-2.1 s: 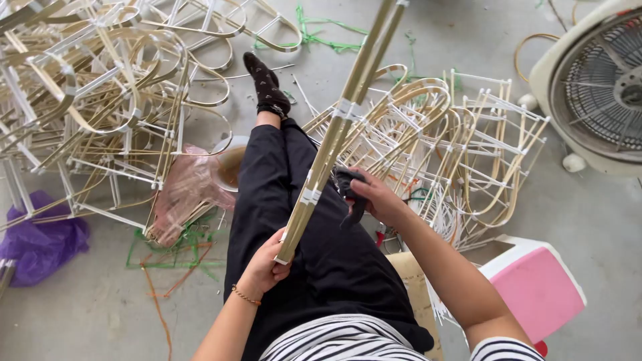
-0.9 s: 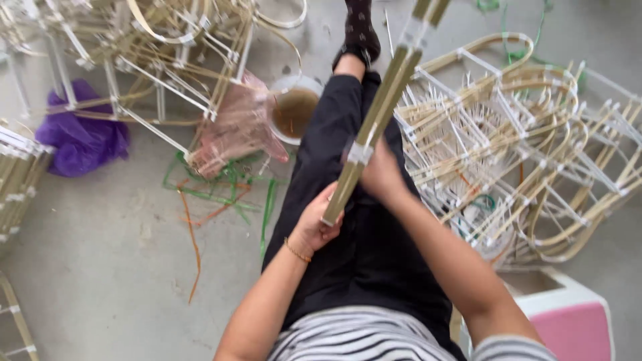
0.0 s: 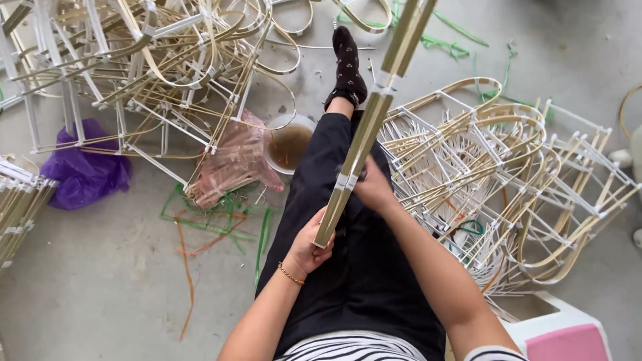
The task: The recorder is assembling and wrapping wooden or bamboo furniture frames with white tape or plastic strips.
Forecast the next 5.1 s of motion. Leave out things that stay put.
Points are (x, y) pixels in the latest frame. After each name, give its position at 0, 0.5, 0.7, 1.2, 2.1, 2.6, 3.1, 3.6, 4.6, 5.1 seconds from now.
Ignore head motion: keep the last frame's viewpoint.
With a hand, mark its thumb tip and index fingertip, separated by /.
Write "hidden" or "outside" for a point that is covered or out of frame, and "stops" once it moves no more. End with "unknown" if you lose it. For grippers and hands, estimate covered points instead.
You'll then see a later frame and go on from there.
U-shaped bamboo frame with white crossbars: (381, 98) (371, 92) (349, 90) (364, 86) (352, 87) (388, 104) (417, 121) (431, 128) (447, 145) (424, 124)
dark grey cloth: (360, 172) (352, 177) (349, 179) (360, 166) (354, 201) (345, 214) (356, 187) (362, 187) (371, 181) (349, 203)
left hand: (329, 228)/(336, 207) (328, 222)/(333, 207) (326, 223)/(329, 212) (331, 224)/(337, 205) (329, 226)/(327, 232) (339, 233)/(345, 220) (343, 233)/(351, 218) (344, 240)/(353, 219) (343, 238)/(352, 214) (340, 238)/(351, 220)
right hand: (337, 184)/(346, 159) (328, 199)/(336, 177) (335, 188)/(348, 161) (352, 163)/(348, 159) (347, 207)/(347, 190) (338, 214)/(349, 184) (347, 194)/(358, 187) (353, 191)/(358, 186) (357, 196)/(367, 173) (345, 212)/(349, 195)

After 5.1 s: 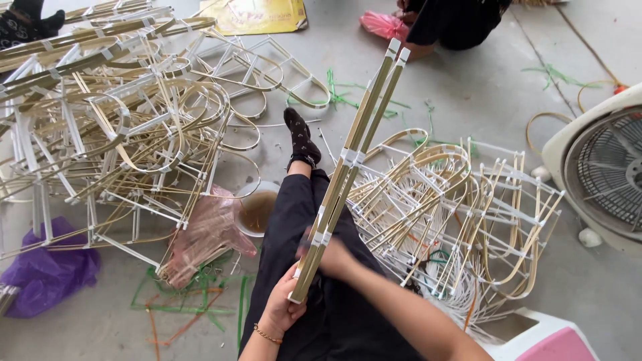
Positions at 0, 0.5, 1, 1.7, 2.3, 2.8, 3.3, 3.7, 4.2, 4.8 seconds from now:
U-shaped bamboo frame with white crossbars: (351, 160) (346, 160) (385, 183) (290, 204) (301, 201) (300, 204) (282, 209) (283, 206) (293, 214) (278, 200)
dark grey cloth: (306, 244) (322, 252) (342, 220) (300, 258) hidden hidden hidden (295, 240) (309, 226) (290, 223)
left hand: (303, 278)/(310, 259) (302, 274)/(309, 255) (304, 289)/(312, 263) (287, 275)/(300, 278) (290, 270)/(296, 281) (286, 269)/(295, 281) (283, 276)/(293, 282) (282, 268)/(295, 279) (288, 274)/(296, 280) (284, 270)/(294, 278)
right hand: (303, 253)/(305, 236) (305, 260)/(302, 245) (332, 218)/(329, 219) (294, 256)/(291, 236) (290, 214)/(293, 215) (287, 224)/(286, 223) (287, 239)/(286, 244) (284, 240)/(287, 229) (297, 236)/(296, 222) (291, 223)/(282, 206)

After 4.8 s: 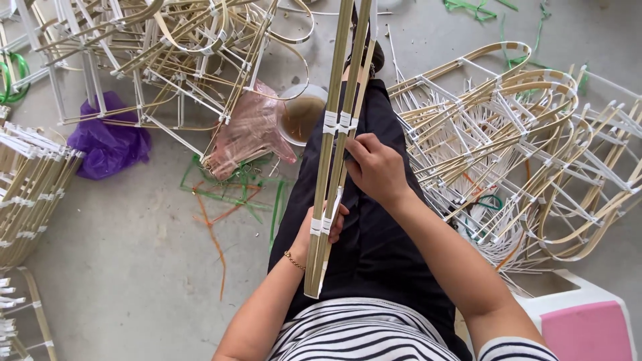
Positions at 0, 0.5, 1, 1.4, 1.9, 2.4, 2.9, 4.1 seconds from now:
U-shaped bamboo frame with white crossbars: (339, 130) (340, 127) (342, 133) (341, 142) (321, 128) (370, 215) (329, 220) (326, 216)
dark grey cloth: (350, 158) (351, 165) (353, 172) (354, 176) (339, 176) (361, 163) (367, 134) (391, 136)
left hand: (334, 205)/(343, 214) (333, 203)/(344, 217) (336, 211)/(343, 218) (337, 209)/(342, 213) (330, 203)/(341, 215) (303, 211)/(328, 220) (328, 199)/(331, 218) (337, 224)/(341, 232)
right hand: (351, 158)/(344, 139) (347, 152)/(347, 137) (347, 158)/(348, 144) (346, 178)/(346, 165) (334, 181)/(345, 159) (354, 159)/(351, 160) (361, 138)/(366, 134) (373, 136)/(380, 131)

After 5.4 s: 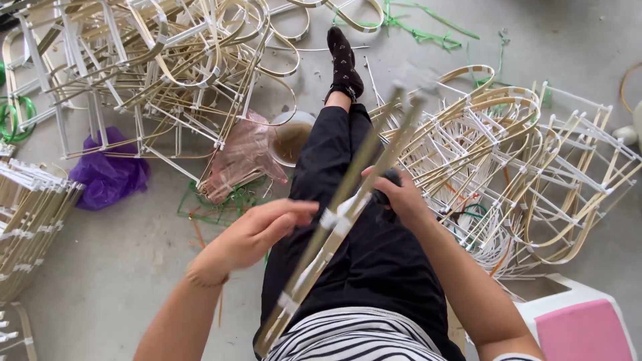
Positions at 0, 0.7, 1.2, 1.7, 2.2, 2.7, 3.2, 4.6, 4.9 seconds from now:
U-shaped bamboo frame with white crossbars: (339, 219) (317, 217) (331, 236) (310, 226) (326, 247) (311, 221) (331, 186) (333, 162) (328, 162)
dark grey cloth: (385, 186) (392, 148) (358, 178) (358, 181) (368, 165) (370, 165) (388, 160) (334, 213) (337, 195)
left hand: (293, 219)/(313, 208) (336, 215)/(341, 235) (333, 216)/(338, 227) (334, 218)/(339, 232) (329, 222)/(333, 236) (333, 214)/(337, 232) (315, 231)/(332, 234) (315, 225)/(327, 233) (318, 231)/(328, 231)
right hand: (374, 180)/(367, 176) (373, 146)/(375, 143) (346, 175)/(361, 162) (341, 182)/(356, 154) (353, 161)/(366, 160) (353, 167)/(354, 157) (374, 149)/(372, 154) (326, 204)/(330, 185) (331, 191)/(330, 184)

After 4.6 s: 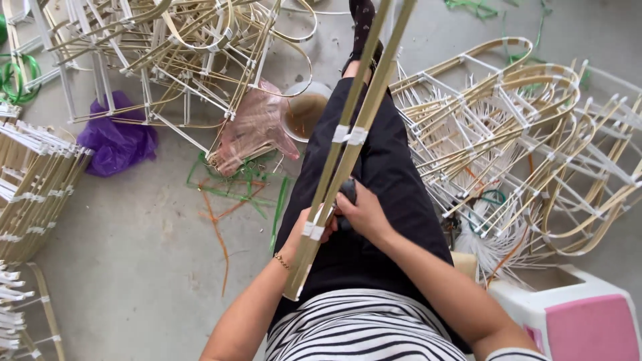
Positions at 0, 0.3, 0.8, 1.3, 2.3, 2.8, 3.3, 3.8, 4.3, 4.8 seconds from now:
U-shaped bamboo frame with white crossbars: (348, 140) (344, 140) (339, 140) (347, 140) (346, 143) (400, 108) (365, 76) (386, 72) (363, 70) (376, 73)
dark grey cloth: (347, 194) (352, 175) (351, 168) (361, 161) (378, 148) (385, 153) (350, 183) (363, 165) (351, 180) (362, 166)
left hand: (327, 205)/(339, 214) (330, 212)/(339, 212) (327, 211)/(336, 215) (332, 213)/(339, 217) (329, 211)/(340, 217) (335, 227)/(341, 209) (333, 215)/(337, 203) (334, 219)/(338, 202) stops
right hand: (340, 184)/(345, 165) (346, 170)/(344, 163) (339, 180)/(336, 164) (352, 165)/(348, 159) (370, 155)/(365, 145) (367, 147)/(366, 150) (336, 193)/(338, 168) (348, 167)/(357, 150) (337, 192)/(340, 169) (350, 164)/(355, 146)

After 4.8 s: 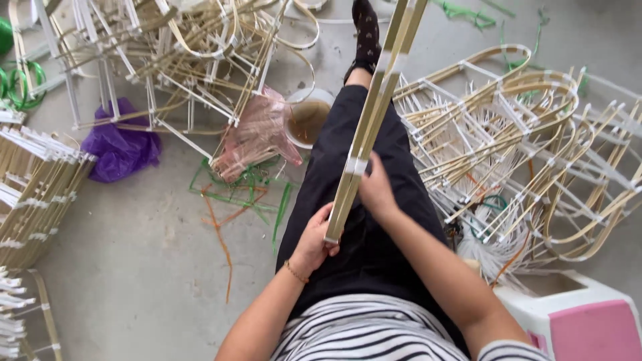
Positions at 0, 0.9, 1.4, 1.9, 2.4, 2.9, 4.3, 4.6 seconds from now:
U-shaped bamboo frame with white crossbars: (386, 75) (362, 75) (382, 81) (455, 116) (380, 81) (400, 74) (525, 96) (571, 126)
dark grey cloth: (367, 167) (359, 162) (389, 156) (423, 150) (365, 167) (378, 171) (446, 181) (447, 181)
left hand: (338, 221)/(343, 204) (337, 217)/(337, 208) (333, 214)/(338, 197) (338, 221)/(345, 201) (336, 219)/(341, 207) (339, 212)/(342, 193) (378, 211)/(356, 148) (361, 210)/(360, 168)
right hand: (355, 164)/(361, 148) (347, 171)/(354, 151) (338, 182)/(348, 153) (431, 144)/(428, 131) (348, 172)/(364, 140) (362, 174)/(362, 155) (436, 190)/(440, 163) (428, 191)/(438, 159)

